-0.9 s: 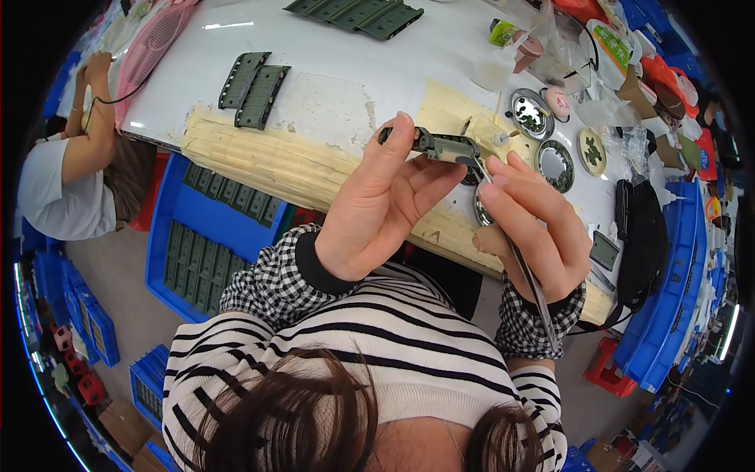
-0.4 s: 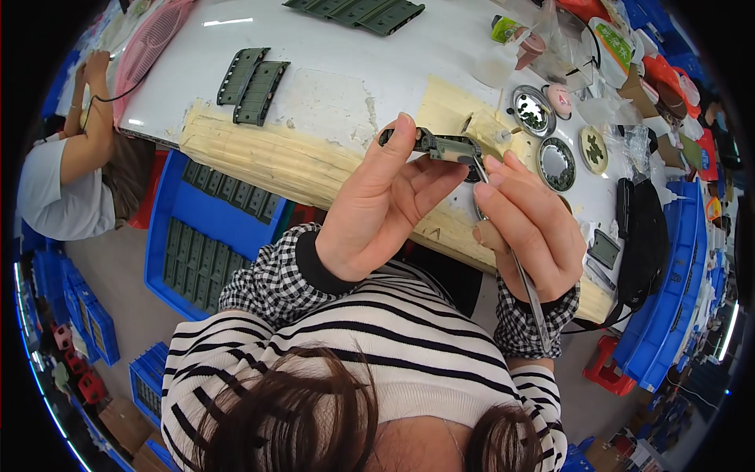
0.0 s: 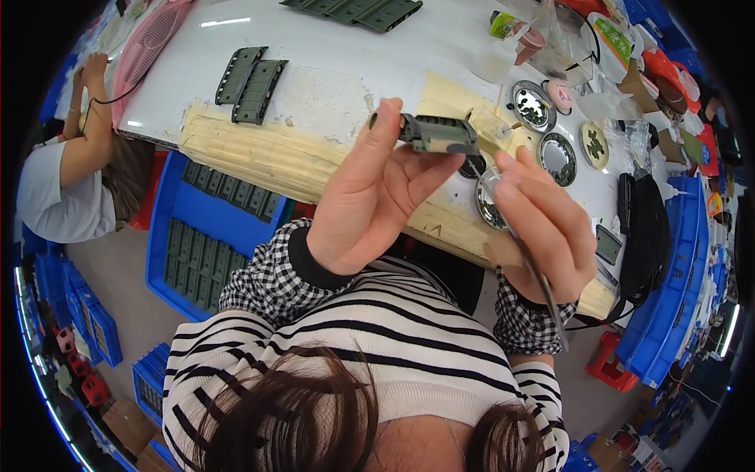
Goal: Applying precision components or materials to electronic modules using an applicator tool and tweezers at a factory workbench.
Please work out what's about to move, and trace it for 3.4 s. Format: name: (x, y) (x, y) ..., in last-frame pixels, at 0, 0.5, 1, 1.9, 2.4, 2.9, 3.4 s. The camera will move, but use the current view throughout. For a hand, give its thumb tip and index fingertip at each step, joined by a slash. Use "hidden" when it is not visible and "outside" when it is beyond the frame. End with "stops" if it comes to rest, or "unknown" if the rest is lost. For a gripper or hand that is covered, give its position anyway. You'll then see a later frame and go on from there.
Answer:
dark green curved plastic panel: (432, 133) (380, 154) (418, 147) (432, 151) (389, 131) (407, 154) (435, 177)
metal tweezers: (525, 250) (582, 236) (532, 175) (535, 202) (564, 208) (548, 192) (590, 237)
left hand: (377, 105)/(419, 106) (303, 139)/(359, 138) (372, 136)/(420, 144) (380, 138)/(431, 150) (337, 128)/(388, 131) (360, 141)/(398, 129) (406, 193)/(409, 167)
right hand: (489, 232)/(502, 190) (569, 175)/(567, 164) (518, 135)/(526, 123) (493, 159)/(517, 137) (552, 154)/(562, 147) (537, 145)/(546, 129) (599, 198)/(601, 173)

